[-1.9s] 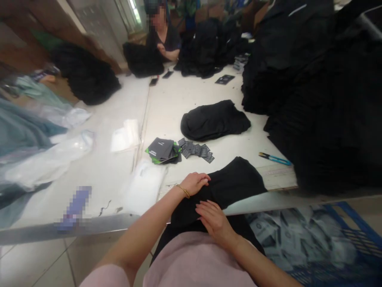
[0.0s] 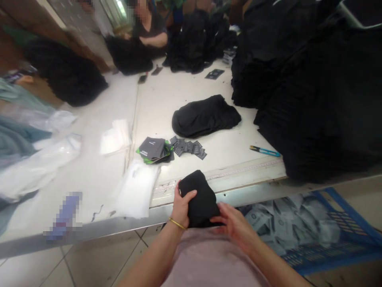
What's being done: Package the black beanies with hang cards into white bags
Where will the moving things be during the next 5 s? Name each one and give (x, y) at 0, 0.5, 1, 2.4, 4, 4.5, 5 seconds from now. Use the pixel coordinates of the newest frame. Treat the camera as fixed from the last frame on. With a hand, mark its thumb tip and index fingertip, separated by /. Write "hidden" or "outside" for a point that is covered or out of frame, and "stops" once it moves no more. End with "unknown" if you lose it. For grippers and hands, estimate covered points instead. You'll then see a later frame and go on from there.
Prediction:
black beanie: (199, 199) (214, 197) (273, 196) (216, 173) hidden hidden (204, 199)
black and green hang card: (152, 147) (152, 147) (153, 147) (212, 186) hidden hidden (211, 189)
white plastic bag: (137, 188) (137, 188) (137, 188) (137, 188) (139, 193) (131, 192) (176, 191)
left hand: (196, 190)/(184, 181) (179, 177)/(166, 166) (154, 149)/(144, 144) (179, 151)/(176, 142) (146, 182)/(150, 180) (144, 180)/(146, 175) (197, 197)/(200, 188)
right hand: (221, 203)/(216, 205) (226, 205)/(220, 192) (242, 194)/(238, 187) (219, 183)/(218, 179) unknown

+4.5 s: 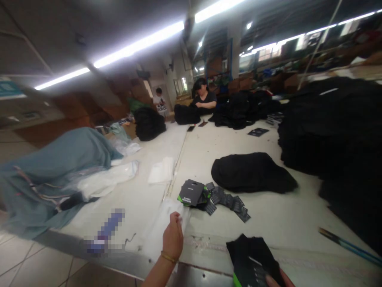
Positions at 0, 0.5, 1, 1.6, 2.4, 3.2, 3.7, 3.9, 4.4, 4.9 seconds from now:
black beanie: hidden (249, 280) (245, 264) outside (250, 272) (244, 262) (251, 278) (246, 269) (247, 268) (247, 248)
black and green hang card: hidden (258, 269) (246, 286) outside outside (248, 280) (243, 259) (240, 248) (236, 255) hidden
small dark tag: hidden hidden (250, 284) outside outside (243, 265) (245, 252) (244, 247) (235, 246) hidden
white plastic bag: (167, 227) (210, 250) (219, 226) (219, 232) (224, 217) (225, 221) (228, 219) (224, 212) (220, 215) (231, 225)
left hand: (180, 219)/(182, 214) (235, 273)/(240, 261) (217, 264)/(224, 232) (234, 273)/(256, 270) (211, 245)/(217, 245) (218, 241)/(226, 227) (220, 239)/(225, 230) (214, 233)/(215, 231) (222, 238)/(221, 237) (229, 257)/(232, 255)

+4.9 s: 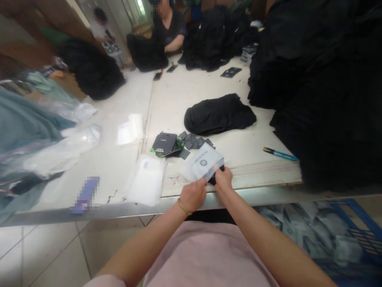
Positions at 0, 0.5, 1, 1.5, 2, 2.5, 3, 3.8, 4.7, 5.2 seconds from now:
white plastic bag: (202, 163) (197, 175) (195, 197) (189, 200) (245, 203) (290, 251) hidden hidden hidden hidden
black beanie: (220, 114) (220, 114) (220, 114) (220, 114) (220, 114) (220, 114) (220, 113) (230, 142) (208, 190) (221, 186)
left hand: (200, 185)/(202, 183) (208, 196)/(210, 192) (207, 199)/(212, 184) (204, 167)/(202, 170) (241, 165)/(240, 162) (213, 161)/(215, 157) (197, 131)/(200, 130) (186, 155)/(190, 155) (171, 193)/(171, 192) (214, 174)/(216, 176)
right hand: (212, 164)/(214, 163) (207, 178)/(202, 174) (211, 189)/(209, 190) (205, 175)/(209, 183) (263, 201)/(255, 194) (310, 248)/(301, 254) (245, 132)/(242, 129) (300, 152)/(293, 149) (234, 172)/(230, 162) (212, 208)/(205, 199)

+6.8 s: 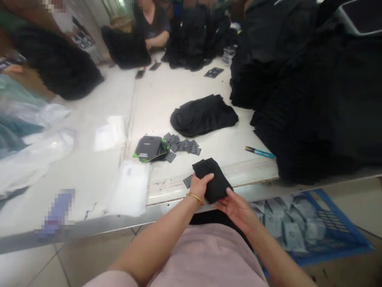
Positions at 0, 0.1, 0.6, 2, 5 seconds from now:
black beanie: (213, 180) (212, 181) (190, 190) (227, 184) hidden
black and green hang card: (147, 147) (147, 147) (149, 145) (222, 186) hidden
small dark tag: (188, 182) (188, 182) hidden (194, 171) hidden
left hand: (215, 174)/(208, 167) (215, 176)/(210, 169) (153, 148)/(140, 141) (200, 177)/(196, 170) unknown
right hand: (227, 187)/(223, 186) (234, 184)/(226, 184) (191, 183)/(190, 181) (227, 187)/(227, 180) unknown

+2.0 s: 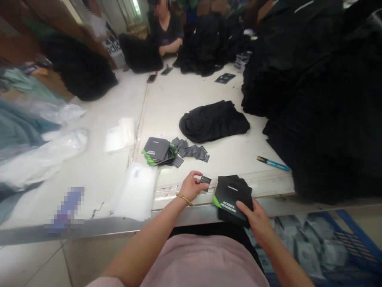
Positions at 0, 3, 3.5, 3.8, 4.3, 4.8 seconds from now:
black beanie: (238, 195) hidden (213, 213) (209, 204) hidden hidden
black and green hang card: (232, 197) hidden (203, 211) hidden hidden hidden
small dark tag: (205, 182) hidden (197, 216) hidden hidden hidden
white plastic bag: (138, 191) hidden (179, 189) (191, 184) (184, 211) (184, 212)

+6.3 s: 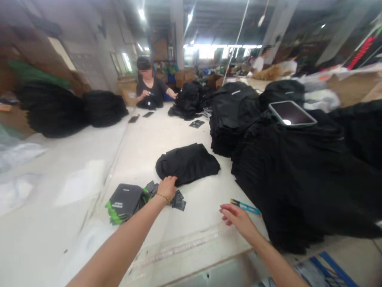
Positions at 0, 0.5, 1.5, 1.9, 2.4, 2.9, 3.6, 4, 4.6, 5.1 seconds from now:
black beanie: (187, 164) (188, 161) (174, 261) (178, 261) (204, 250) (206, 254) (187, 264) outside (191, 265) (188, 244)
black and green hang card: (125, 199) (125, 199) (125, 199) (125, 199) (125, 199) (125, 199) (125, 199) (125, 199) (125, 196) (183, 264)
left hand: (173, 186)/(177, 180) (166, 149)/(167, 148) (127, 251)/(134, 249) (137, 250)/(140, 243) (177, 245)/(181, 253) (188, 256)/(199, 235) (188, 253)/(183, 242) (180, 281)/(182, 258) (118, 197)/(110, 190) (165, 245)/(163, 239)
right hand: (223, 209)/(220, 208) (215, 147)/(212, 146) (198, 232)/(195, 217) (183, 282)/(173, 260) (208, 264)/(204, 258) outside/(204, 272) (209, 269)/(198, 271) (198, 263)/(184, 263) (189, 254)/(190, 247) (188, 256)/(190, 245)

